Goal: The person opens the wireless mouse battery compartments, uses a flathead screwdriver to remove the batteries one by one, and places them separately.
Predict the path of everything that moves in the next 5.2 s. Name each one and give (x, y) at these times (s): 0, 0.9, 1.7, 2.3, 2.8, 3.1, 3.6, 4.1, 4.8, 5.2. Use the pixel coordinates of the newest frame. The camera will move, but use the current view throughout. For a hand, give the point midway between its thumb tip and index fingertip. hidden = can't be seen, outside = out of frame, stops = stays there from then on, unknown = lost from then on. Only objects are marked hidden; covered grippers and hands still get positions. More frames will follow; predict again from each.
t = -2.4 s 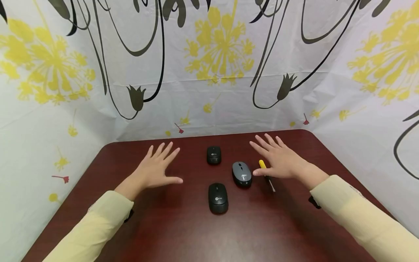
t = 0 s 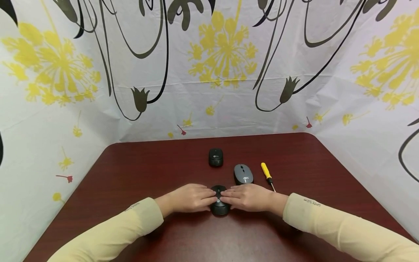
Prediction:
black wireless mouse: (220, 201) (219, 198) (219, 191) (218, 190) (217, 194) (217, 196) (216, 198) stops
left hand: (218, 204) (218, 197) (218, 189) (215, 182) (214, 185) (216, 189) (218, 192) stops
right hand: (230, 204) (229, 197) (229, 189) (226, 183) (227, 185) (227, 187) (227, 189) (226, 185) (219, 189) (219, 189)

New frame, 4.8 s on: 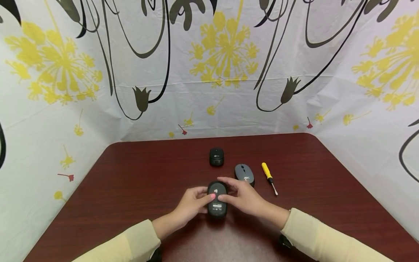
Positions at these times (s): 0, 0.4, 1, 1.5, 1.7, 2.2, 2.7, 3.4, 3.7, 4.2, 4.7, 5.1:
black curved battery cover: (221, 189) (221, 189) (222, 187) (221, 184) (221, 184) (222, 180) (229, 177) (238, 189) (238, 200) (239, 207) stops
right hand: (221, 188) (220, 188) (220, 187) (220, 184) (221, 183) (224, 179) (233, 175) (243, 187) (243, 196) (244, 206) stops

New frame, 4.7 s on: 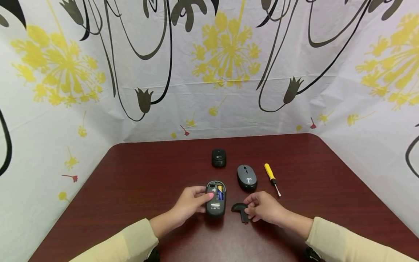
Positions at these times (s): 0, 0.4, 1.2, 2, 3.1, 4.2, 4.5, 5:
right hand: (248, 209) (247, 209) (247, 209) (254, 185) (275, 166) (272, 172) (272, 173) (271, 168)

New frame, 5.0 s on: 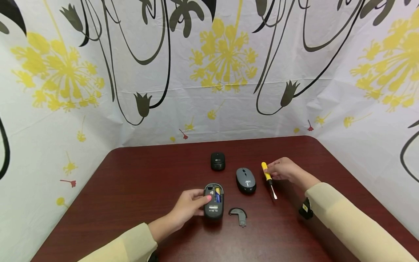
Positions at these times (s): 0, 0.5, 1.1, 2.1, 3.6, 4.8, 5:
yellow-handled flathead screwdriver: (268, 178) (261, 175) (247, 172) (228, 171) stops
blue and yellow battery: (218, 195) (218, 195) (219, 196) (220, 196) (221, 203) stops
left hand: (214, 195) (214, 195) (215, 195) (216, 196) (217, 201) stops
right hand: (269, 170) (264, 164) (252, 160) (232, 163) (231, 161) (233, 166) (233, 164)

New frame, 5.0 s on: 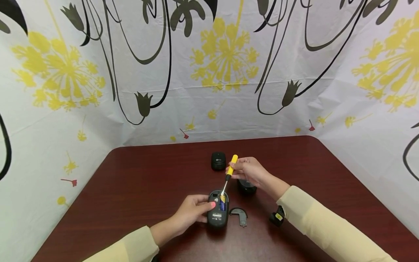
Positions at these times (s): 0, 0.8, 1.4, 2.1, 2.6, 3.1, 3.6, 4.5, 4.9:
yellow-handled flathead screwdriver: (230, 173) (227, 171) (230, 171) (228, 175) (227, 175) (227, 177) (229, 171) (256, 153) (266, 156)
right hand: (233, 164) (229, 162) (232, 162) (232, 167) (232, 167) (231, 169) (234, 162) (260, 144) (271, 146)

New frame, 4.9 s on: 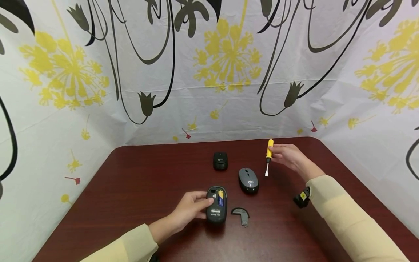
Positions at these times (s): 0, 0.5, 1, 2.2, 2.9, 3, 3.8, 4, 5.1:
yellow-handled flathead screwdriver: (268, 156) (273, 162) (271, 166) (272, 169) (273, 169) (273, 169) (274, 172) stops
right hand: (273, 147) (276, 154) (274, 158) (276, 163) (277, 163) (277, 163) (263, 156) (256, 159) (228, 190)

